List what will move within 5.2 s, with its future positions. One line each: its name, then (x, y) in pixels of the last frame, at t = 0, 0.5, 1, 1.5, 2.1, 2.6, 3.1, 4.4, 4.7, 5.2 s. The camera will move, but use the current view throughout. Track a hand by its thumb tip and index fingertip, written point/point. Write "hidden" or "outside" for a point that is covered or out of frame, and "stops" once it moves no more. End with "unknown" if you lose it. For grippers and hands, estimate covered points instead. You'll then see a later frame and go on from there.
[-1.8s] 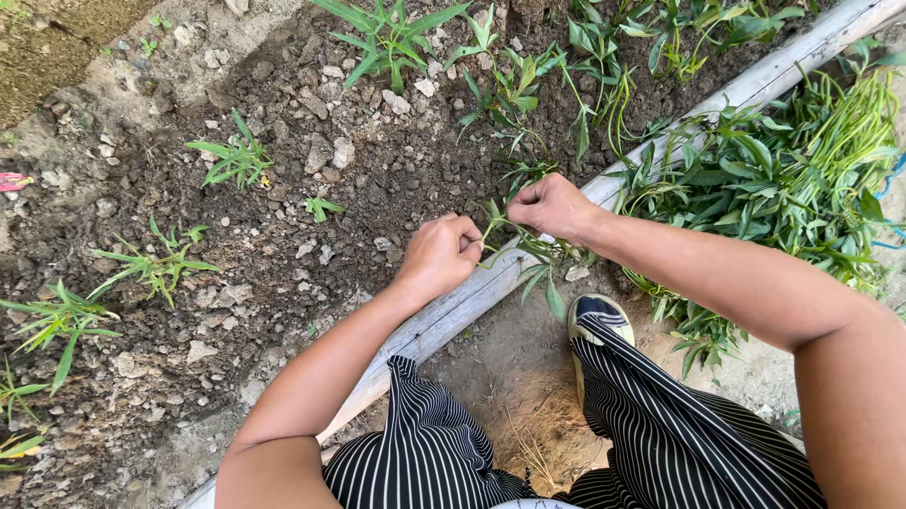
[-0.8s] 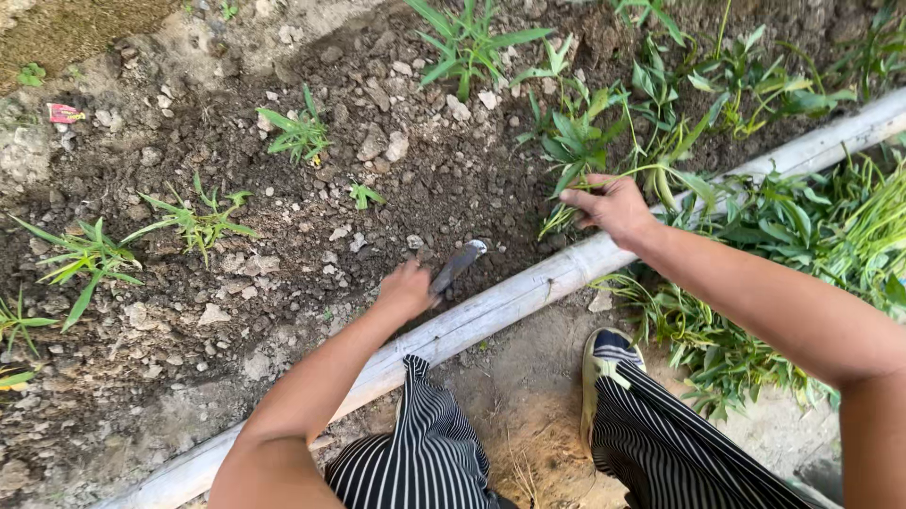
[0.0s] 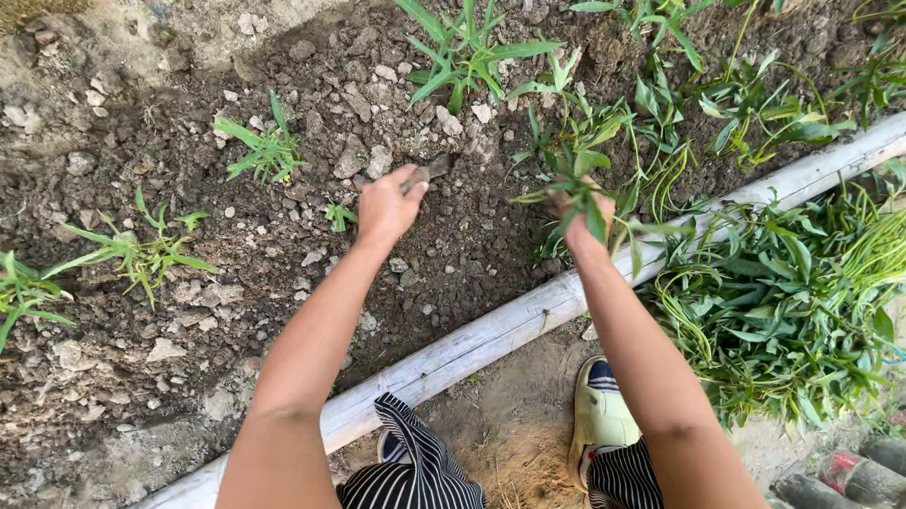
small digging knife: (425, 173) (451, 172) (410, 203) (398, 202) (486, 198) (500, 253) (466, 262) (437, 230) (441, 217) (392, 164)
leafy vine cutting: (580, 198) (551, 185) (477, 174) (474, 177) (477, 166) (477, 166) (477, 166) (477, 166) (477, 166) (482, 183)
short leafy vine cutting: hidden hidden hidden hidden (634, 316) (615, 313) (518, 293) (521, 229) (491, 221) (502, 225)
left hand: (426, 183)/(420, 168) (435, 199)/(436, 182) (403, 216)/(402, 200) (390, 212)/(390, 194) (462, 208)/(461, 186) (466, 264)/(469, 241) (456, 270)/(454, 260) (417, 257)/(420, 238) (435, 233)/(437, 215) (379, 203)/(378, 182)
right hand: (559, 193)/(561, 185) (530, 167)/(521, 158) (467, 175)/(455, 168) (476, 175)/(468, 171) (664, 334)/(656, 302) (619, 300)/(618, 296) (526, 282)/(534, 279) (541, 243)/(526, 251) (489, 212)/(507, 180) (474, 191)/(463, 179)

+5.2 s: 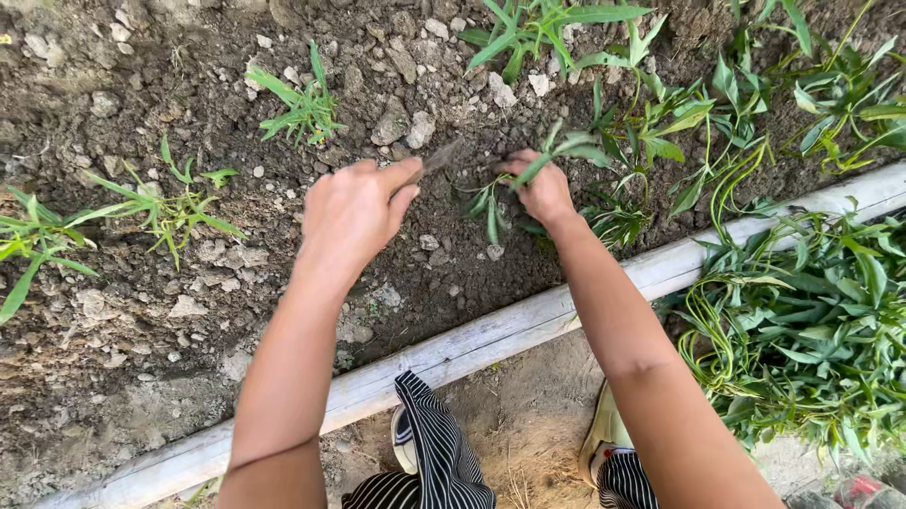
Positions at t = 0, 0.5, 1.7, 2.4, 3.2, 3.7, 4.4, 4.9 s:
small digging knife: (432, 163) (474, 159) (483, 262) (570, 313) (751, 294) (802, 306) (857, 343) (813, 384)
large bundle of green vine cuttings: (807, 325) (807, 325) (807, 325) (807, 325) (807, 325) (807, 325) (869, 368) (788, 388)
leafy vine cutting: (521, 175) (514, 183) (511, 193) stops
short leafy vine cutting: (538, 224) (550, 230) (566, 256) (597, 250) (642, 243) stops
left hand: (411, 198)/(412, 173) (462, 177)/(468, 153) (470, 271)/(475, 252) (546, 329)/(554, 302) (694, 334)/(727, 319) (780, 327)/(825, 323) (826, 367)/(870, 366) (791, 417)/(827, 411)
right hand: (511, 183)/(501, 168) (513, 183)/(508, 154) (555, 282)/(581, 258) (587, 311)/(584, 293) (738, 303)/(759, 290) outside outside/(890, 377) (810, 403)/(780, 388)

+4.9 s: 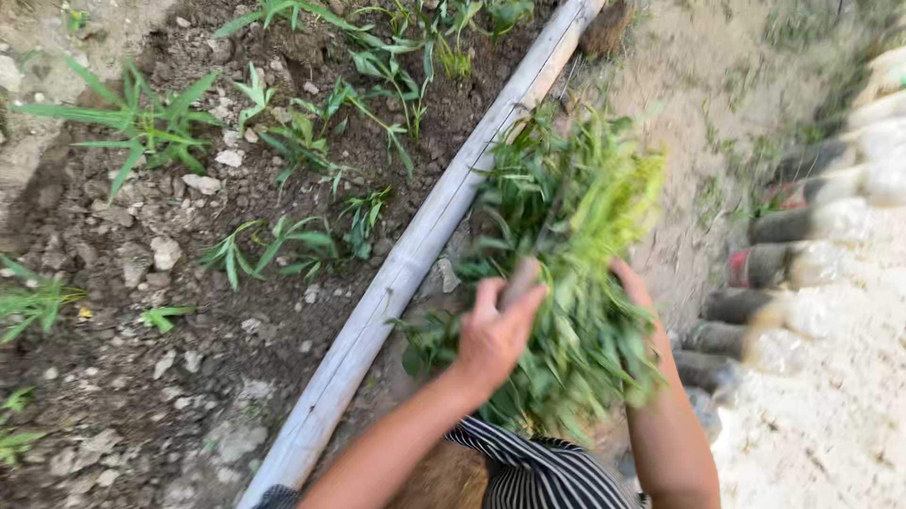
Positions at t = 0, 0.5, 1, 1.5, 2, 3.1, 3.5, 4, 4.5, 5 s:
small digging knife: (527, 271) (426, 359) (344, 388) (262, 380) (266, 367) (189, 422) (96, 423) (108, 309) (95, 315) (62, 334)
large bundle of green vine cuttings: (566, 269) (544, 282) (478, 276) (504, 255) (497, 255) (501, 235) stops
long curved vine cutting: hidden hidden hidden (286, 445) (286, 445) (165, 358) (130, 269) (155, 214) (109, 232) (124, 240)
blue tying string: hidden (677, 263) (546, 254) hidden hidden hidden hidden hidden hidden hidden
left hand: (531, 308)/(544, 288) (432, 389)/(440, 376) (340, 424)/(357, 405) (246, 423)/(267, 403) (253, 393)/(266, 370) (162, 449)/(181, 428) (85, 454)/(87, 429) (111, 318)/(111, 302) (99, 331)/(98, 308) (65, 373)/(62, 346)
right hand: (612, 262)/(591, 263) (606, 291)/(644, 274) (423, 263)/(434, 208) (510, 274)/(489, 245) (435, 308)/(414, 281) (266, 352)/(258, 345) (232, 314)/(230, 295) (186, 257)/(194, 240) (158, 263)/(158, 256) (175, 262)/(185, 255)

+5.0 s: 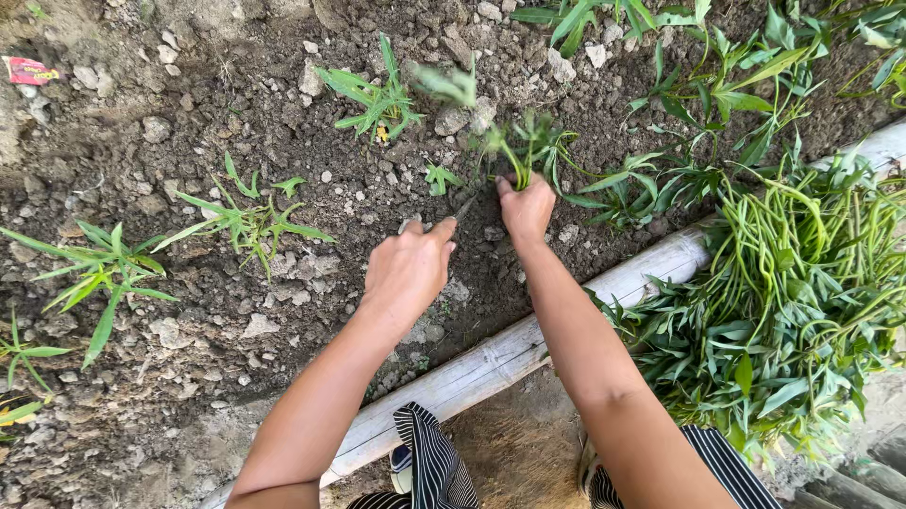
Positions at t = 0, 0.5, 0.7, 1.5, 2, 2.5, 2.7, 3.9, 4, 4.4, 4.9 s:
small digging knife: (462, 209) (444, 202) (444, 200) (434, 205) (481, 245) (449, 214) (452, 213) (464, 208) (463, 212) (453, 163) (466, 153)
long curved vine cutting: (503, 141) (493, 141) (488, 142) (585, 203) (524, 163) (579, 154) (568, 155) (518, 165) (520, 169) stops
left hand: (449, 246)/(451, 219) (439, 231)/(439, 205) (438, 232)/(437, 207) (436, 213)/(442, 196) (473, 268)/(487, 239) (433, 244)/(448, 213) (452, 208)/(456, 184) (452, 238)/(467, 206) (454, 240)/(471, 206) (444, 186)/(453, 168) (458, 195)/(463, 169)
right hand: (501, 178)/(510, 175) (478, 215)/(488, 181) (490, 205)/(479, 187) (532, 208)/(538, 197) (486, 167)/(501, 164) (536, 159)/(546, 155) (518, 161)/(531, 156) (487, 175)/(494, 160) (491, 174)/(496, 160) (492, 184)/(490, 174) (483, 191)/(501, 161)

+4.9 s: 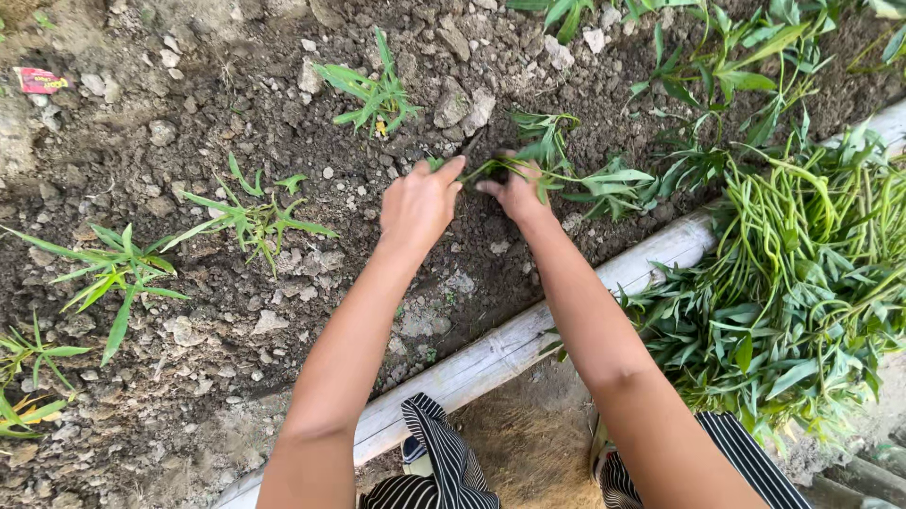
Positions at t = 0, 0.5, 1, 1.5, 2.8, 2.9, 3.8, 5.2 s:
small digging knife: (466, 148) (467, 181) (487, 227) (510, 209) (677, 340) (681, 369) (625, 407) hidden
long curved vine cutting: (524, 168) (521, 179) (528, 181) (537, 186) (489, 202) stops
long branching vine cuttings: hidden hidden hidden hidden outside outside (651, 332) (672, 209)
left hand: (459, 191)/(464, 165) (454, 213)/(460, 188) (463, 263)/(470, 239) (516, 237)/(515, 207) (651, 364)/(645, 329) (667, 388)/(663, 354) (587, 314)/(586, 309) (638, 331)/(638, 316)
right hand: (485, 187)/(503, 157) (489, 225)/(505, 183) (521, 243)/(509, 200) (552, 226)/(539, 180) outside outside (722, 306)/(716, 288) (647, 287)/(615, 256)

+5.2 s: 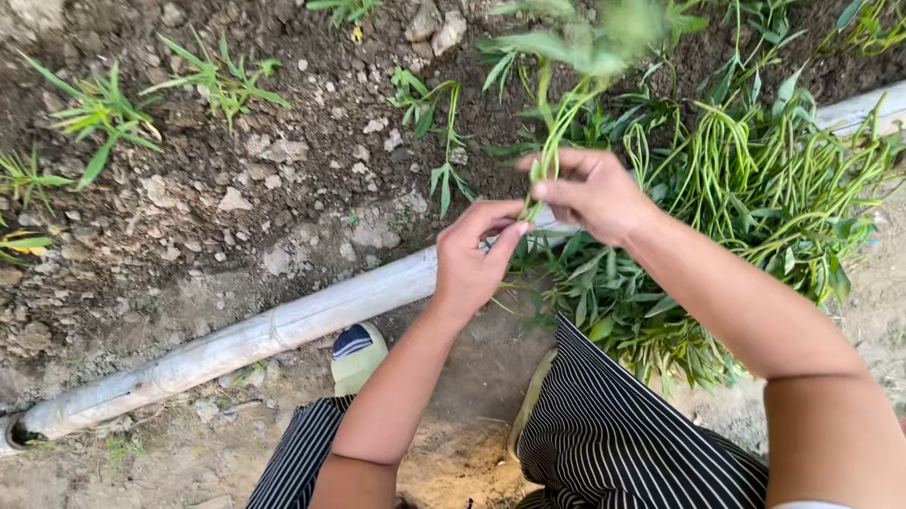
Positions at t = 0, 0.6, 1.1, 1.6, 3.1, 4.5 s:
small digging knife: hidden hidden (405, 261) (463, 200) (444, 212) (430, 195)
long branching vine cuttings: (566, 113) (591, 128) (572, 269) (609, 207) (522, 209) (520, 202)
small leafy sprig: (526, 271) (526, 271) (371, 211) (347, 216) stops
left hand: (517, 224)/(515, 205) (505, 325)/(487, 292) (385, 311)/(385, 227) (461, 221)/(458, 200) (445, 220)/(438, 203) (429, 226)/(425, 204)
right hand: (544, 196)/(525, 168) (538, 187)/(532, 166) (544, 253)/(542, 248) (571, 181)/(572, 170) (493, 188)/(486, 176) (500, 195)/(504, 175)

